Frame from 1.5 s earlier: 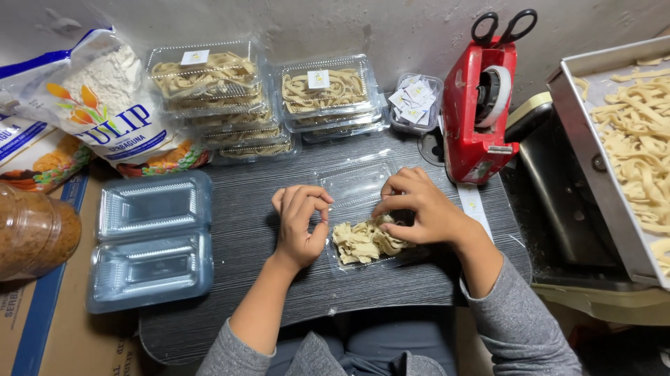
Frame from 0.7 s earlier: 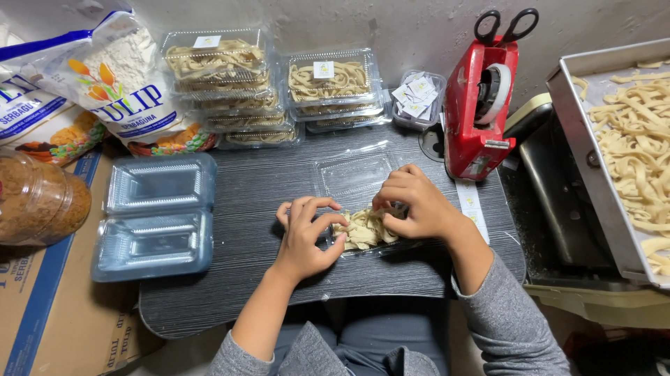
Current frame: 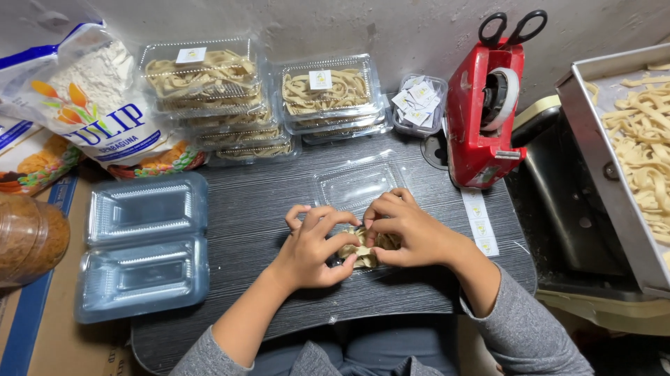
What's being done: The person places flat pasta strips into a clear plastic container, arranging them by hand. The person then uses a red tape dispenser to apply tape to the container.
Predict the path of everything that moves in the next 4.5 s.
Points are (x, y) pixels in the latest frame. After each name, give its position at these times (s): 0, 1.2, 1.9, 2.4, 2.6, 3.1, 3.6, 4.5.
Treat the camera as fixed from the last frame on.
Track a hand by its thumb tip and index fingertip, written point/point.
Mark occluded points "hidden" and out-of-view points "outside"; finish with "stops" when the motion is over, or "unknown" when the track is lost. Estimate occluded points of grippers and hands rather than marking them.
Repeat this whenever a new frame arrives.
bunch of flat pasta strips: (365, 247) (394, 245) (401, 240) stops
left hand: (354, 254)/(353, 247) (375, 241)/(378, 238) (373, 243)/(374, 240) (373, 243)/(377, 242) (383, 252)/(377, 247) (389, 252)/(384, 231) (380, 242)/(376, 240) (362, 241)/(364, 243)
right hand: (370, 254)/(377, 247) (394, 225)/(397, 228) (420, 204)/(420, 207) (434, 195)/(432, 199) (436, 197)/(434, 200) (415, 227)/(413, 230) (412, 222)/(410, 227) (438, 205)/(434, 208)

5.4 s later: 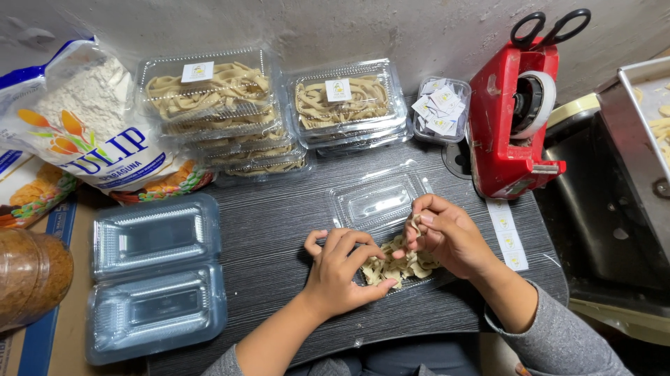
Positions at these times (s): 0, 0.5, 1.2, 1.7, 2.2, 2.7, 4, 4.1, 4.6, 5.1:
left hand: (396, 280)/(380, 259) (394, 267)/(380, 264) (379, 258)/(371, 259) (371, 266)/(367, 267) (376, 275)/(370, 272) (379, 260)/(381, 259) (375, 262)/(384, 259) (374, 262)/(383, 260) (375, 266)/(377, 267) (370, 256)/(367, 255)
right hand: (419, 218)/(414, 217) (411, 238)/(403, 235) (390, 260)/(395, 246) (397, 250)/(402, 249) (419, 235)/(422, 238) (436, 227)/(438, 223) (435, 232)/(436, 228) (434, 233)/(435, 230) (434, 232)/(435, 230) (461, 213)/(463, 212)

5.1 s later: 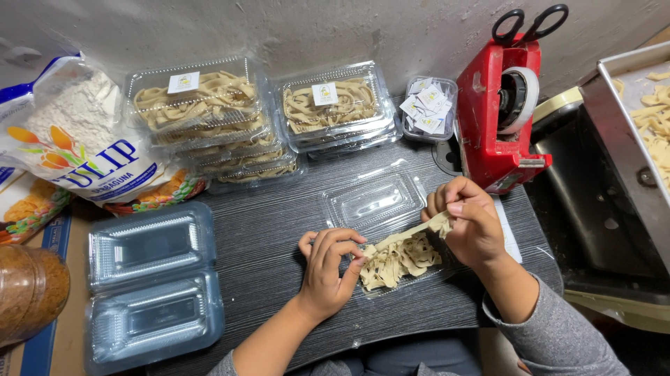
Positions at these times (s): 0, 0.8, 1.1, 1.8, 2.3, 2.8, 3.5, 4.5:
clear plastic clamshell container: (383, 230) (383, 230) (383, 230) (383, 230) (383, 230) (383, 230) (383, 230) (399, 259)
bunch of flat pasta strips: (400, 257) (400, 258) (388, 265) (387, 264) (388, 261) (395, 262) (398, 262) (400, 263)
left hand: (362, 256)/(360, 255) (359, 273)/(359, 271) (358, 273)/(362, 266) (376, 290)/(368, 281) (377, 275)/(368, 275) (382, 287)/(381, 268) (358, 249)/(336, 206) (386, 297)/(388, 265)
right hand: (449, 209)/(451, 208) (440, 222)/(443, 218) (394, 253)/(388, 247) (413, 249)/(398, 248) (400, 253)/(399, 253) (415, 274)/(413, 250) (418, 272)/(429, 231) (471, 255)/(471, 248)

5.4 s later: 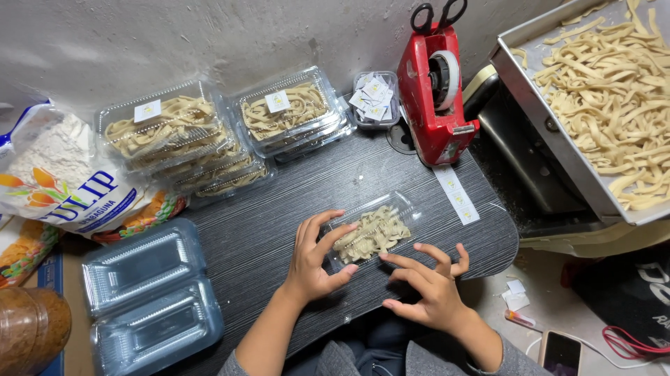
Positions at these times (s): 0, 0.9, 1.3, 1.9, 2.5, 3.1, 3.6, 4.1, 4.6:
bunch of flat pasta strips: (372, 236) (378, 231) (376, 233) (376, 233) (372, 245) (373, 243) (380, 237) (384, 224) (384, 224)
left hand: (356, 265)/(354, 227) (331, 239)/(338, 221) (347, 253)/(350, 231) (337, 246)/(342, 230) (327, 243)/(331, 228) (334, 248)/(337, 235) (372, 281)/(368, 256) (374, 278)/(371, 248) (374, 276)/(372, 247)
right hand: (382, 301)/(395, 284) (391, 264)/(403, 237) (376, 289)/(380, 255) (383, 267)/(388, 228) (387, 251)/(389, 221) (422, 232)/(419, 222) (509, 134)/(501, 139) (473, 143)/(466, 145) (473, 145)/(464, 149)

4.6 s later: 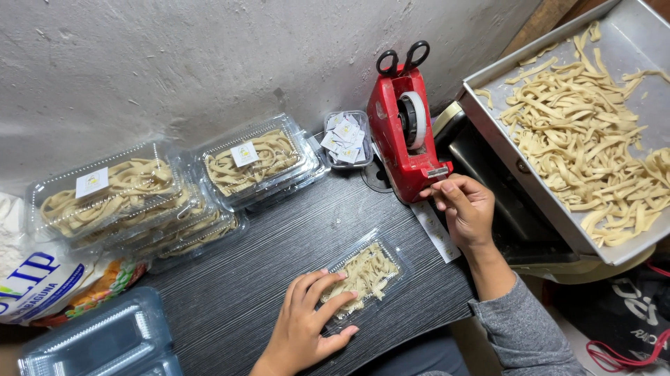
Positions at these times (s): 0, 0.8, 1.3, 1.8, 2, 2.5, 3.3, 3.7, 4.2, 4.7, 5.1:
small piece of clear tape: hidden hidden (442, 177) (390, 279) (373, 314) (369, 313) (371, 303) (374, 302) (374, 307) (375, 302) (381, 301)
left hand: (357, 327)/(352, 295) (360, 325)/(354, 295) (358, 328)/(354, 297) (353, 322)/(349, 290) (348, 315)/(358, 287) (348, 315)/(363, 285) (350, 308)/(373, 295) (351, 308)/(371, 297) (345, 305)/(370, 295) (351, 308)/(374, 298) (348, 310)/(382, 303)
right hand: (444, 183)/(435, 186) (440, 179)/(436, 193) (444, 179)/(443, 196) (404, 294)/(392, 278) (393, 340)/(373, 316) (394, 333)/(368, 313) (389, 330)/(367, 302) (398, 319)/(371, 303) (411, 332)/(380, 312) (397, 328)/(372, 302) (385, 342)/(365, 305)

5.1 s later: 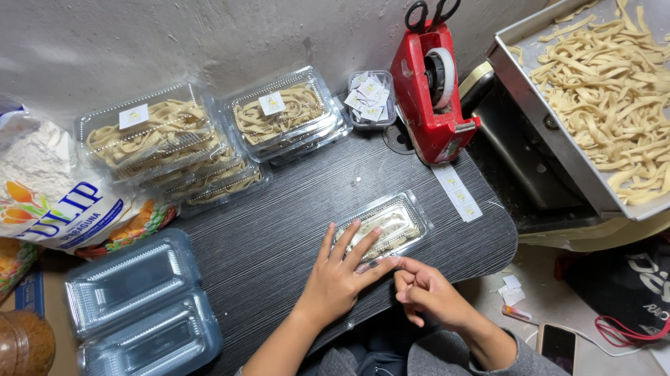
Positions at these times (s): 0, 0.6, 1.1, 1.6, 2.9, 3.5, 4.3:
clear plastic clamshell container: (384, 230) (373, 226) (373, 226) (373, 226) (373, 226) (373, 226) (359, 220)
bunch of flat pasta strips: (385, 230) (375, 225) (375, 225) (375, 225) (375, 225) (375, 225) (361, 219)
left hand: (364, 265)/(397, 257) (383, 280)/(395, 255) (383, 275)/(395, 251) (381, 274)/(392, 252) (380, 276)/(390, 253) (378, 276)/(389, 254) (342, 263)/(373, 247)
right hand: (397, 295)/(379, 263) (486, 116)/(468, 124) (462, 128)/(462, 130) (464, 153)/(467, 155) (466, 143)/(469, 149) (464, 137)/(467, 143) (462, 134)/(466, 140)

